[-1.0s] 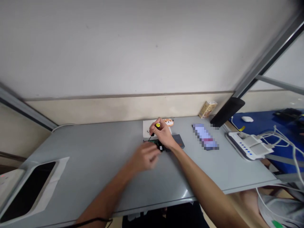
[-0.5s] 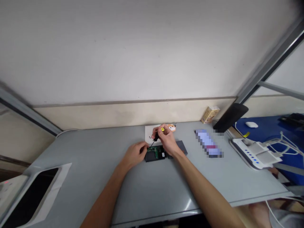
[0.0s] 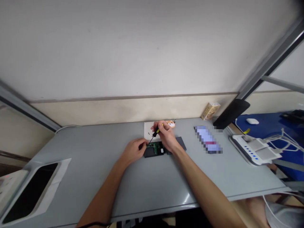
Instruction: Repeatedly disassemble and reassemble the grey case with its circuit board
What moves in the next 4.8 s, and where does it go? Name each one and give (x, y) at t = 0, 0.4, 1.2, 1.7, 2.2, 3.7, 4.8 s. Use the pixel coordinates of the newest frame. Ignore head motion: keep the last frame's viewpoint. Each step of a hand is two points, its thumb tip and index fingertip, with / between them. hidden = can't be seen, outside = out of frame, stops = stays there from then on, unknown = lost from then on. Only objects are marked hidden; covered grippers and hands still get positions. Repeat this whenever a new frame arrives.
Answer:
right hand: (159, 124)/(157, 127) (164, 120)/(155, 123) (153, 128)/(155, 131) (158, 123)/(151, 129) (154, 128)/(155, 131) (161, 123)/(153, 128) (156, 127)/(157, 128)

